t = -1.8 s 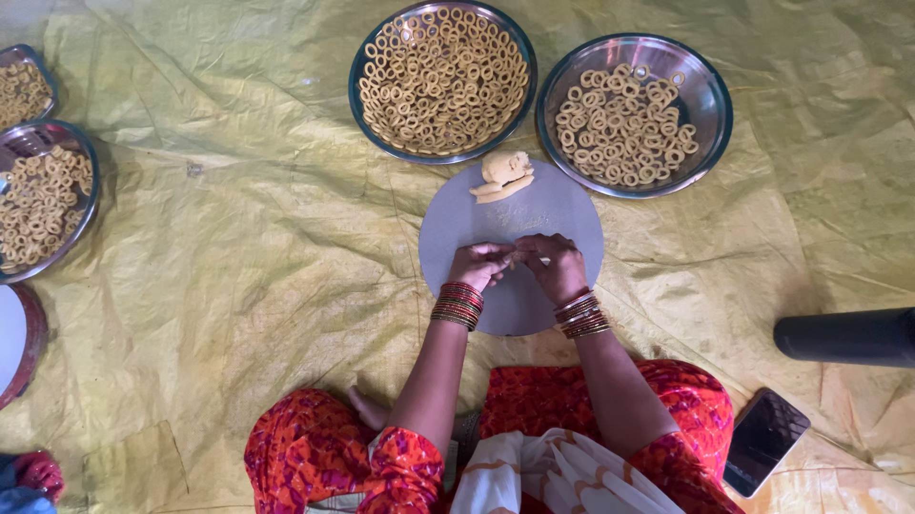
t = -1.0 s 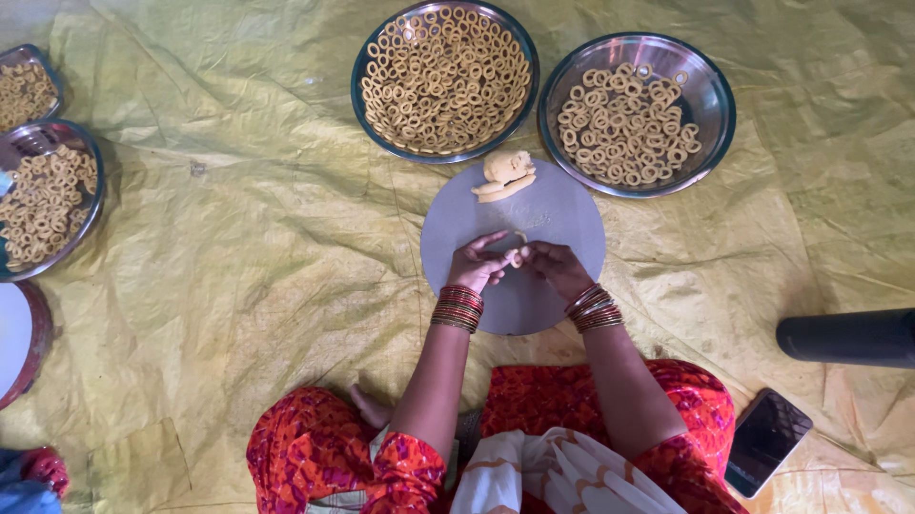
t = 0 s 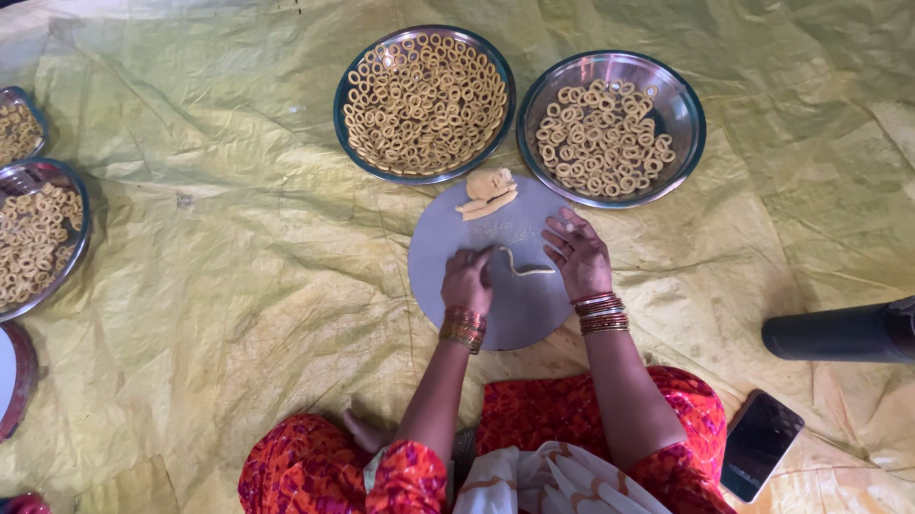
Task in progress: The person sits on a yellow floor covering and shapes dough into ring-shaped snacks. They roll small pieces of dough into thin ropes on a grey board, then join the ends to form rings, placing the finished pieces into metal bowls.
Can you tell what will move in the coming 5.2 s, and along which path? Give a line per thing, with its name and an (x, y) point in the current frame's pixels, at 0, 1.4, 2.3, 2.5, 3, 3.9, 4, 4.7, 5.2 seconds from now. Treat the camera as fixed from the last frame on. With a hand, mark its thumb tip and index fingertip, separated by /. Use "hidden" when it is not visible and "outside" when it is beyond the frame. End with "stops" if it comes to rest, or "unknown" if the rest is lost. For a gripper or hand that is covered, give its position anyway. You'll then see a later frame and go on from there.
thin dough rope: (520, 271) (514, 251) (507, 261) (509, 261) (538, 259) (534, 258) (534, 258) (533, 256) (506, 260)
small dough ring: hidden hidden hidden hidden (505, 265) (548, 205) hidden hidden hidden
left hand: (483, 271)/(492, 250) (493, 246)/(497, 241) (500, 260)/(503, 257) (503, 262)/(504, 259) (503, 259)/(502, 250) (479, 265)/(478, 261) (474, 268)/(470, 259) (474, 309)/(436, 257) (505, 270)/(504, 264)
right hand: (586, 229)/(566, 210) (523, 263)/(520, 250) (513, 261)/(511, 252) (512, 262)/(512, 253) (528, 261)/(523, 249) (578, 222)/(565, 213) (608, 222)/(606, 202) (543, 265)/(543, 253) (528, 256)/(517, 252)

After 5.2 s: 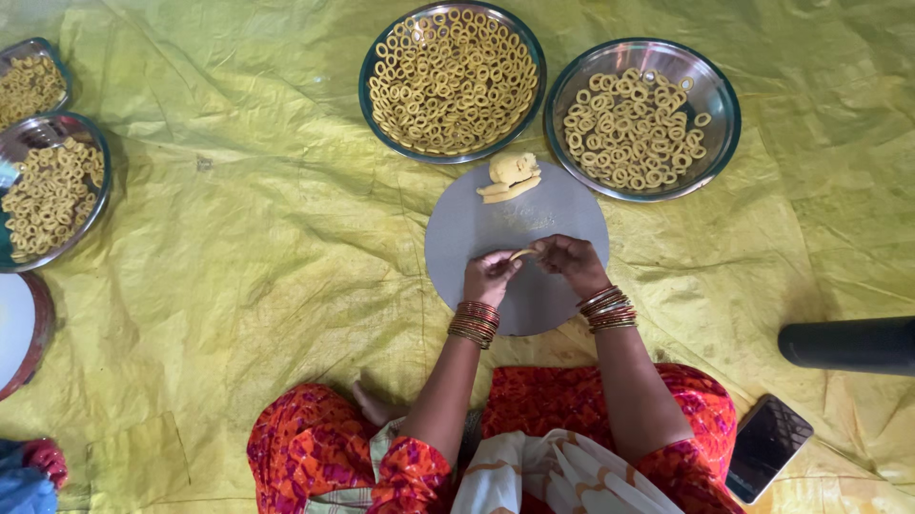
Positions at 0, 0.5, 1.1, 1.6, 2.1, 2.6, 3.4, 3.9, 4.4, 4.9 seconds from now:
left hand: (520, 264)/(519, 258) (514, 259)/(518, 253) (510, 239)/(512, 233) (522, 246)/(520, 237) (518, 253)/(523, 242) (514, 257)/(512, 231) (498, 252)/(498, 243) (487, 316)/(451, 252) (494, 318)/(458, 258) (488, 295)/(461, 257)
right hand: (545, 252)/(533, 246) (552, 251)/(544, 238) (533, 258)/(533, 243) (528, 256)/(536, 247) (531, 255)/(544, 250) (559, 231)/(539, 233) (552, 242)/(550, 230) (584, 238)/(583, 206) (533, 270)/(531, 249) (508, 207)/(505, 198)

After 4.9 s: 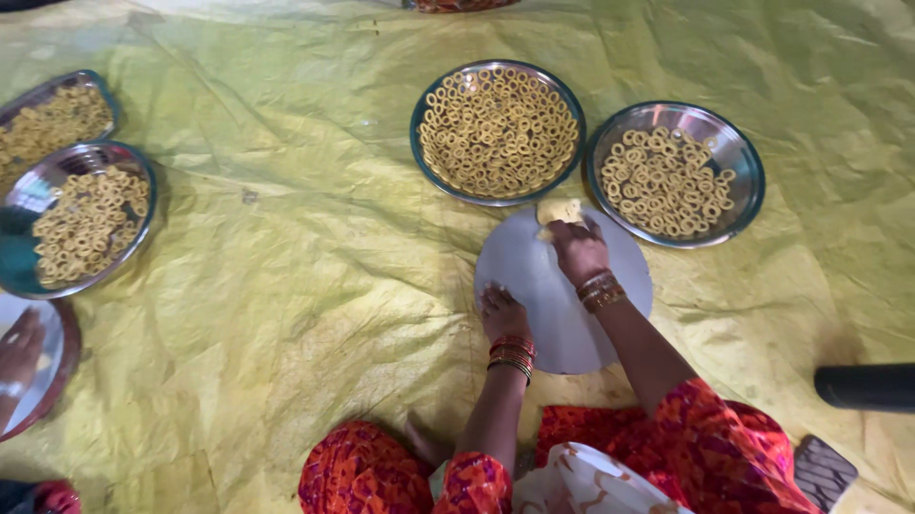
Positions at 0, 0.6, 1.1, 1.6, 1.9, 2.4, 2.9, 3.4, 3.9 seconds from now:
thick dough strip: (552, 225) (552, 225) (552, 225) (552, 225) (556, 245) (563, 278) (569, 313) (580, 308) (590, 303)
long dough strip: (549, 234) (578, 253) (578, 253) (563, 238) (573, 228) stops
left hand: (524, 324)/(499, 285) (524, 356)/(507, 292) (519, 318)/(509, 284) (519, 303)/(511, 279) (517, 302)/(512, 280) (521, 319)/(514, 287) (521, 309)/(515, 281) (522, 308)/(514, 275) (540, 334)/(514, 282)
right hand: (555, 239)/(552, 230) (584, 253)/(638, 231) (549, 320)/(577, 288) (564, 246)/(563, 223) (562, 284)/(584, 246) (591, 243)/(637, 217) (568, 332)/(583, 303) (552, 339)/(578, 294) (539, 329)/(565, 283)

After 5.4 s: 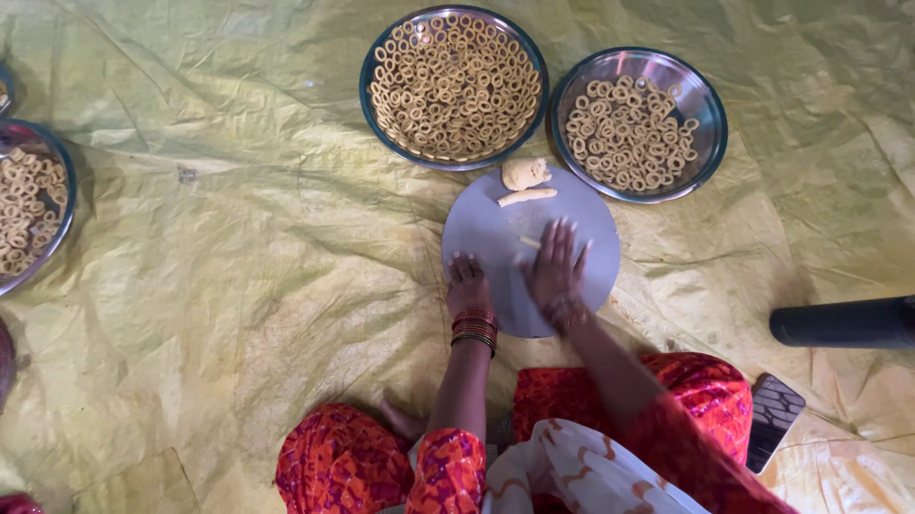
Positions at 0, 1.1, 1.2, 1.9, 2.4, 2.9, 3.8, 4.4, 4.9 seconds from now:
thick dough strip: (546, 247) (549, 262) (549, 264) (551, 268) (549, 268) (549, 264) (540, 273) (546, 268) (559, 232)
left hand: (476, 275)/(469, 251) (472, 276)/(470, 252) (475, 276)/(470, 252) (483, 280)/(473, 255) (488, 309)/(464, 266) (473, 287)/(463, 266) stops
right hand: (519, 257)/(555, 220) (530, 294)/(570, 260) (528, 302)/(566, 267) (506, 300)/(529, 262) (492, 290)/(515, 248) (492, 275)/(518, 239) (509, 329)/(546, 286) (532, 303)/(573, 263) (541, 238)/(583, 202)

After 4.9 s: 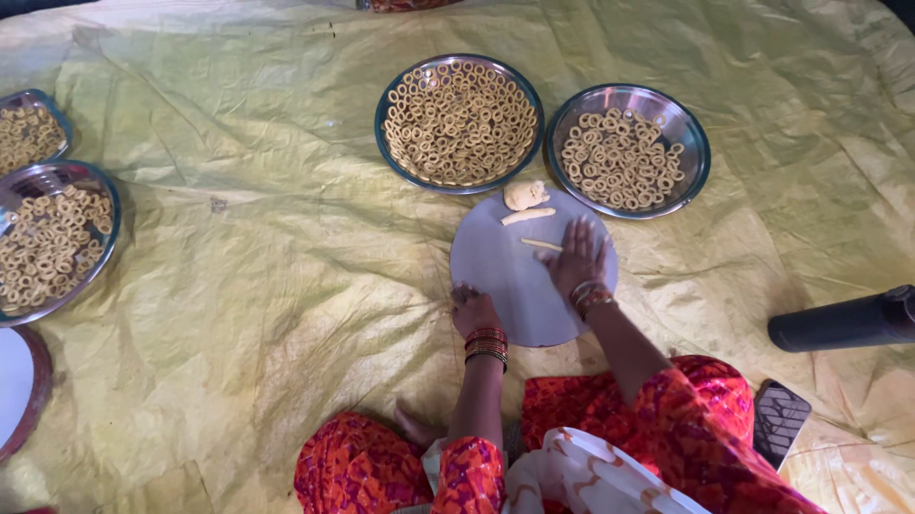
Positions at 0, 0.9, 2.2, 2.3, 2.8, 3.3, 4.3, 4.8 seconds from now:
thick dough strip: (560, 248) (551, 281) (555, 285) (558, 286) (554, 290) (556, 288) (563, 259) (563, 264)
left hand: (479, 300)/(468, 285) (479, 297)/(468, 283) (482, 332)/(490, 303) (481, 336)/(491, 305) (483, 328)/(488, 304) (494, 334)/(489, 305) (497, 337)/(485, 301) (492, 307)/(493, 308)
right hand: (542, 252)/(579, 217) (524, 318)/(557, 283) (506, 322)/(534, 281) (501, 311)/(526, 268) (493, 313)/(511, 272) (496, 310)/(505, 270) (511, 261)/(542, 228) (527, 254)/(558, 225)

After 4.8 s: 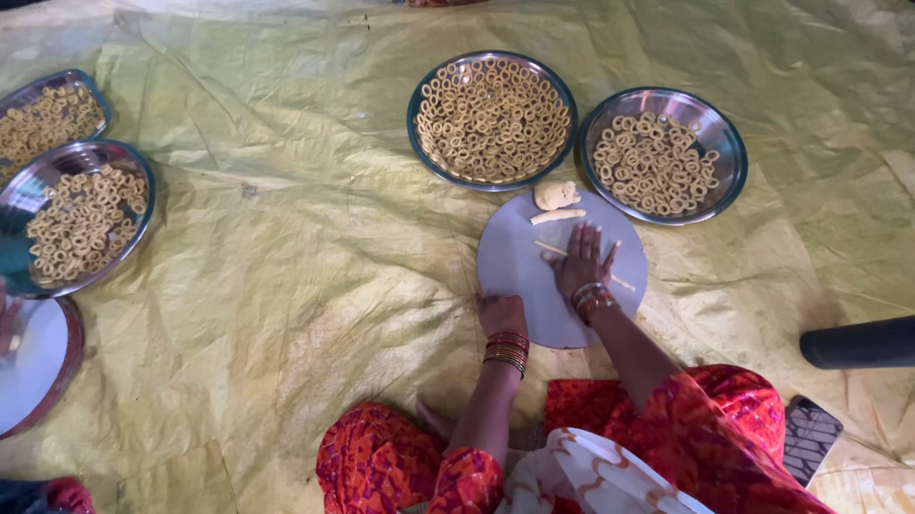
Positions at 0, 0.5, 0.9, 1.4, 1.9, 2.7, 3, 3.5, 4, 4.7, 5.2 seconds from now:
thick dough strip: (585, 264) (579, 280) (582, 268) (587, 258) (589, 258) (572, 287) (576, 274) stops
left hand: (510, 305)/(511, 306) (511, 305)/(508, 302) (505, 339)/(499, 310) (498, 341)/(505, 312) (502, 340)/(506, 309) (501, 342)/(508, 317) (499, 346)/(509, 311) (503, 350)/(507, 310) stops
right hand: (548, 253)/(581, 225) (538, 300)/(567, 261) (535, 295)/(570, 260) (526, 254)/(563, 225) (525, 253)/(564, 222) (495, 295)/(513, 256) (509, 261)/(527, 226) (502, 260)/(526, 226) (497, 266)/(521, 229) (512, 261)/(543, 226) (522, 259)/(548, 226)

